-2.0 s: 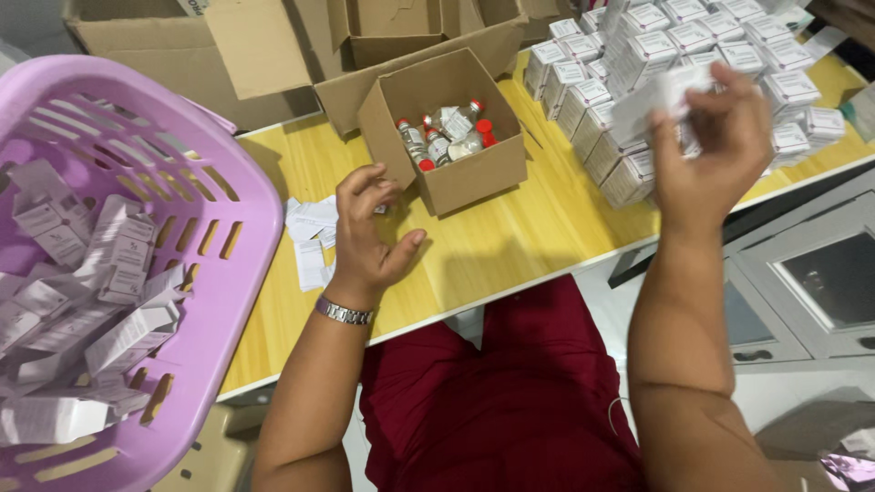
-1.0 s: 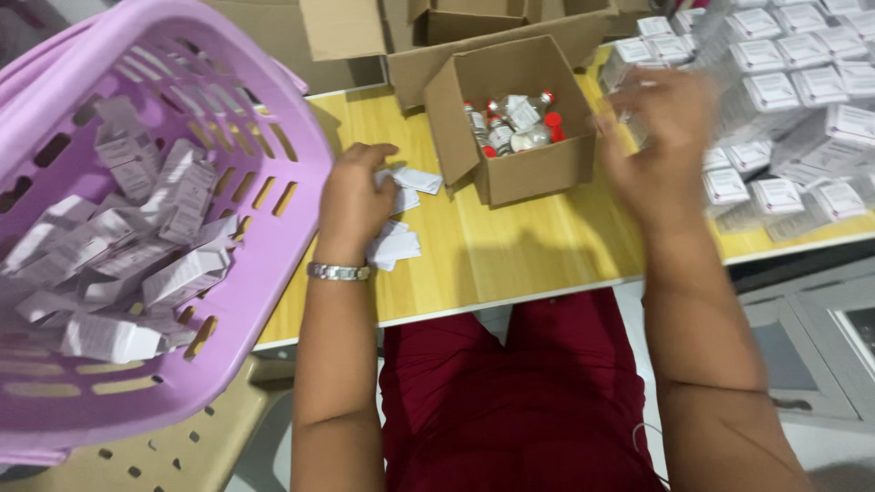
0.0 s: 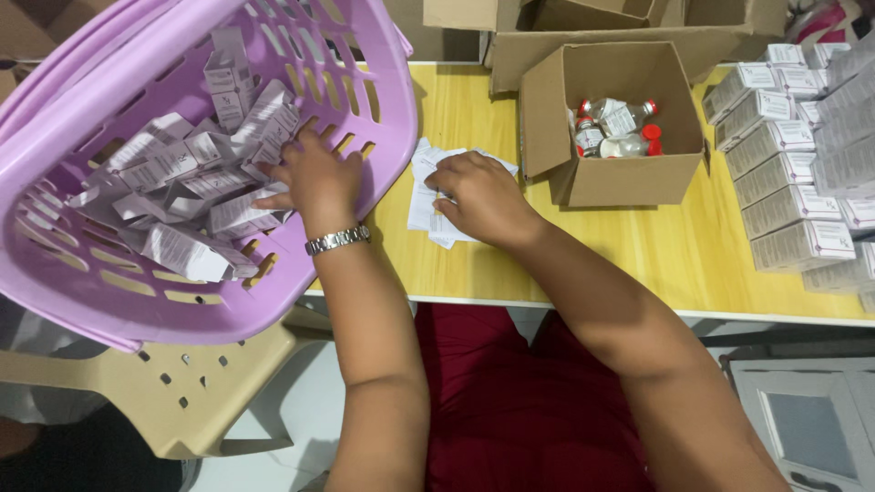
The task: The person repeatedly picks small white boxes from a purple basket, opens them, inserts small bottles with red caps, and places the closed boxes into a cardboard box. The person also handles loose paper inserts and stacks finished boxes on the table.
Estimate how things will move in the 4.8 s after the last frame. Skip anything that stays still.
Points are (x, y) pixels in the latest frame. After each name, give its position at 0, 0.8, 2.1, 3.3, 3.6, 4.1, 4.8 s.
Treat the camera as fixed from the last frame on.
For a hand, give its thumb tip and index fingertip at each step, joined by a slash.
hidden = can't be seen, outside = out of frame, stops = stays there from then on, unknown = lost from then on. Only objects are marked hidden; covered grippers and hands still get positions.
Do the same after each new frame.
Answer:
white medicine box: (246, 215) (314, 155) (467, 150) (474, 160) (469, 157) (455, 159) (455, 148)
pile of folded paper leaflets: (443, 195) (458, 198) (477, 213) stops
left hand: (365, 162)/(316, 127) (315, 187)/(300, 145) (476, 177)/(447, 113) (480, 157)/(443, 101) (466, 146)/(447, 104) (430, 117)/(440, 115) (425, 110)/(436, 113)
right hand: (442, 207)/(434, 187) (446, 195)/(436, 177) (486, 155)/(483, 144) (498, 135)/(495, 125) (491, 150)/(476, 130) (476, 191)/(454, 164) (461, 179)/(461, 146)

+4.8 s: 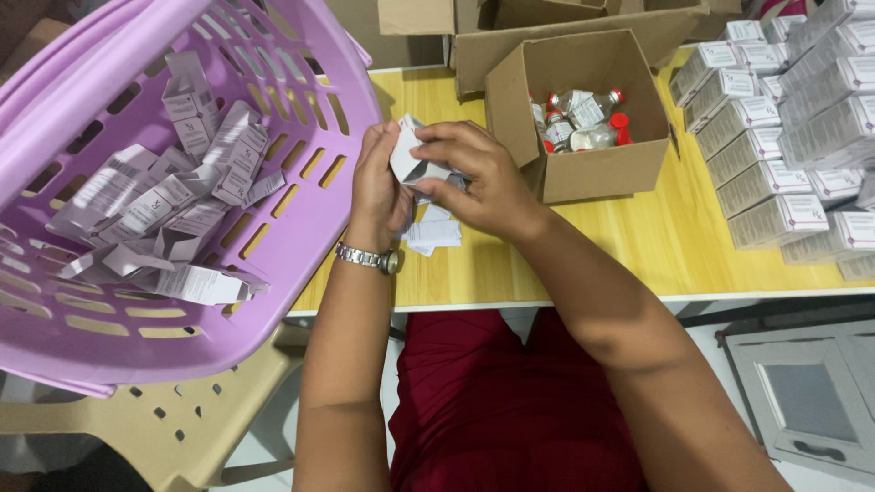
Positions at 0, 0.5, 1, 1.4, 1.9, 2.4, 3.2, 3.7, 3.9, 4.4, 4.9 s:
white medicine box: (417, 154) (433, 168) (440, 154) (441, 139) (431, 135) (428, 135) (444, 134) (424, 161) (432, 165) stops
small red-capped glass bottle: (589, 109) (589, 109) (584, 108) (581, 107) (461, 84) (438, 110) (452, 125) (437, 157) (441, 162) (444, 168) (446, 169)
folded white paper leaflet: (265, 186) (265, 186) (265, 186) (265, 186) (265, 186) (265, 186) (270, 209) (419, 97) (473, 129) (462, 160) (447, 159)
left hand: (385, 118)/(398, 120) (410, 135)/(431, 117) (416, 133)/(447, 129) (406, 128)/(430, 122) (416, 136)/(400, 124) (411, 136)/(412, 114) (419, 133)/(431, 121) (402, 148)/(413, 134) (402, 146)/(419, 135) (411, 146)/(426, 133) (403, 145)/(418, 133)
right hand: (425, 185)/(421, 153) (446, 143)/(451, 138) (582, 79)/(561, 60) (605, 99)/(595, 90) (469, 103)/(466, 55) (441, 110)/(434, 63) (295, 200)/(291, 193) (424, 127)/(433, 88) (474, 139)/(474, 108) (477, 156)/(462, 151) (467, 177)/(465, 155)

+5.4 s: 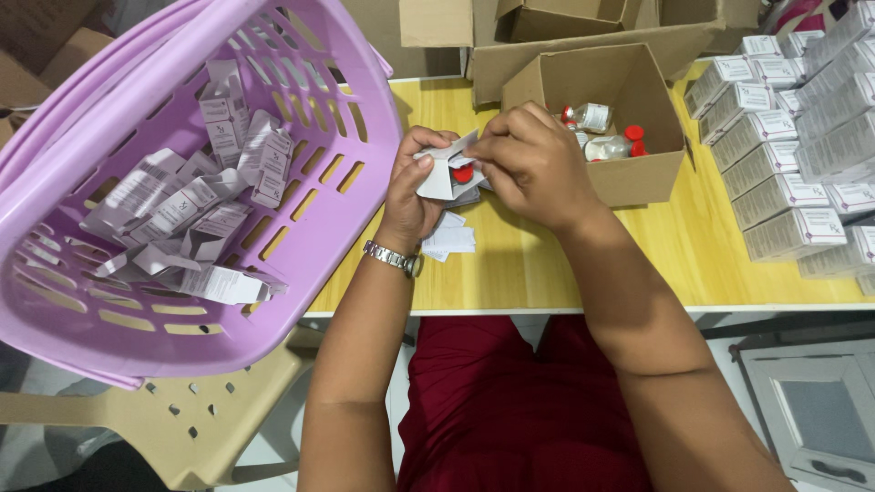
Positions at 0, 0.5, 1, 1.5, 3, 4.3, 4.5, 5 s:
white medicine box: (450, 175) (449, 178) (437, 170) (457, 136) (473, 167) (474, 166) (548, 188) outside
small red-capped glass bottle: (462, 174) (466, 173) (442, 170) hidden hidden hidden hidden hidden
left hand: (428, 156)/(439, 145) (386, 150)/(441, 149) (421, 147)/(440, 132) (408, 154)/(429, 114) (449, 153)/(476, 148) (447, 181)/(466, 139) (432, 167)/(462, 136) (427, 145)/(454, 146)
right hand: (482, 166)/(474, 155) (477, 158)/(488, 146) (453, 196)/(463, 142) (465, 158)/(484, 128) (479, 151)/(476, 136) (482, 180)/(487, 147) (557, 200)/(566, 171) outside

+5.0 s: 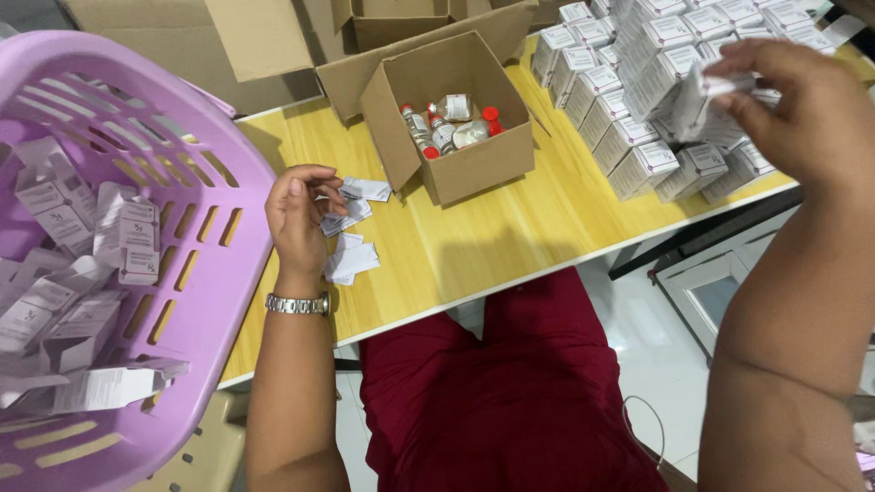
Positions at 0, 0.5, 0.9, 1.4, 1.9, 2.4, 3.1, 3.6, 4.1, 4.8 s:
white medicine box: (711, 101) (683, 130) stops
white medicine box: (138, 242) (138, 242) (138, 242) (138, 242) (138, 242) (157, 207) (315, 194) (338, 208) (328, 201) (317, 201)
pile of folded paper leaflets: (350, 228) (350, 228) (333, 227) (328, 226) (334, 232) (338, 226) (355, 253) stops
left hand: (294, 180)/(326, 174) (279, 175)/(314, 173) (244, 185)/(277, 184) (241, 187)/(270, 190) (189, 186)/(138, 170) (183, 230)/(128, 227) (339, 209)/(278, 147) (358, 220)/(327, 184) (357, 218)/(303, 178) (284, 191)/(296, 162)
right hand: (713, 97)/(711, 63) (707, 120)/(693, 95) (364, 303)/(330, 266) (340, 302)/(319, 266) (333, 282)/(315, 256) (335, 276)/(321, 254) (344, 220)/(330, 151) (357, 185)/(346, 138) (348, 204)/(336, 187) (351, 226)/(332, 209)

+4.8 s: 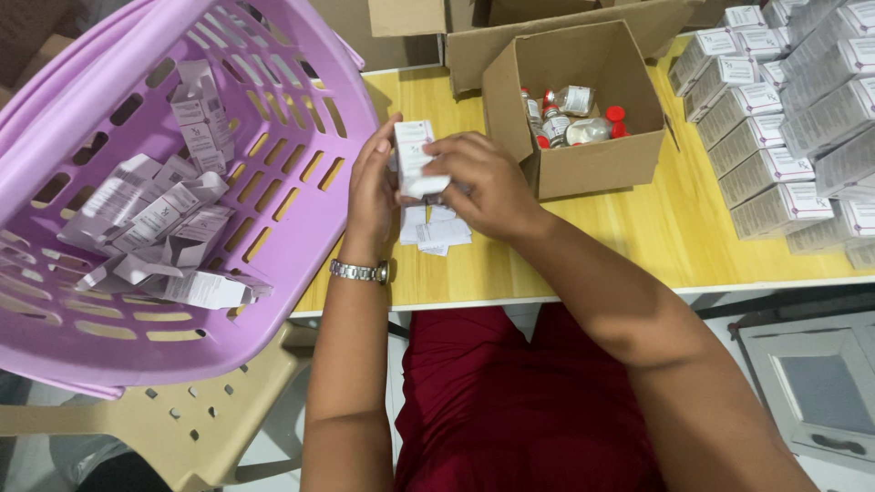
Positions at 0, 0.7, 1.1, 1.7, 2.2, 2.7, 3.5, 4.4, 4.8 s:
white medicine box: (417, 160) (416, 181) (421, 181) (428, 177) (427, 171) (398, 158) (383, 142) (398, 159) (410, 161)
small red-capped glass bottle: (615, 116) (615, 116) (591, 109) (543, 94) (498, 80) (407, 159) (388, 146) (402, 155) (408, 160)
folded white paper leaflet: hidden hidden hidden hidden hidden hidden (437, 172) (432, 142) (403, 156)
left hand: (385, 144)/(400, 118) (406, 165)/(411, 153) (405, 151)/(405, 151) (400, 148)/(407, 144) (399, 146)/(417, 152) (378, 146)/(408, 135) (351, 142)/(376, 133) (369, 146)/(382, 138) (382, 146)/(385, 139)
right hand: (441, 192)/(428, 172) (449, 173)/(430, 143) (584, 109)/(589, 88) (615, 92)/(616, 89) (544, 82)/(547, 63) (433, 162)/(417, 134) (444, 110)/(442, 96) (447, 128)/(447, 105) (421, 173)/(425, 171)

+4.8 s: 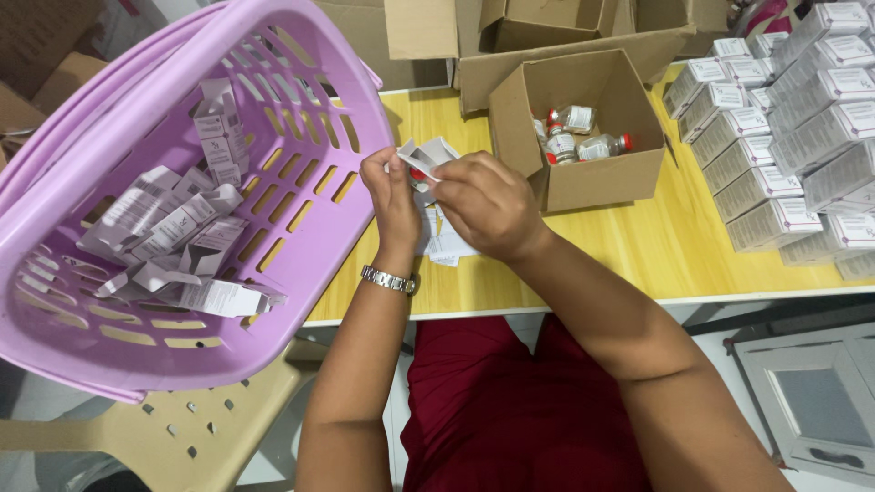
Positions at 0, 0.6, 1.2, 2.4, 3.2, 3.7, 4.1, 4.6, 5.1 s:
white medicine box: (424, 171) (422, 172) (429, 172) (432, 174) (436, 178) (431, 165) (431, 168) (425, 171) (447, 171)
folded white paper leaflet: (420, 165) (432, 165) (438, 162) (428, 163) hidden hidden hidden hidden hidden
left hand: (393, 158)/(395, 152) (394, 167)/(391, 149) (415, 178)/(397, 150) (393, 171)/(406, 155) (407, 168)/(423, 160) (388, 161)/(415, 156) (390, 161)/(408, 156) (406, 165)/(407, 158) (432, 179)/(431, 151)
right hand: (435, 182)/(440, 180) (432, 163)/(442, 159) (445, 168)/(448, 163) (445, 175)/(440, 162) (430, 198)/(437, 173) (429, 210)/(432, 166) (445, 197)/(451, 188) (431, 211)/(433, 192) (446, 189)/(465, 124)

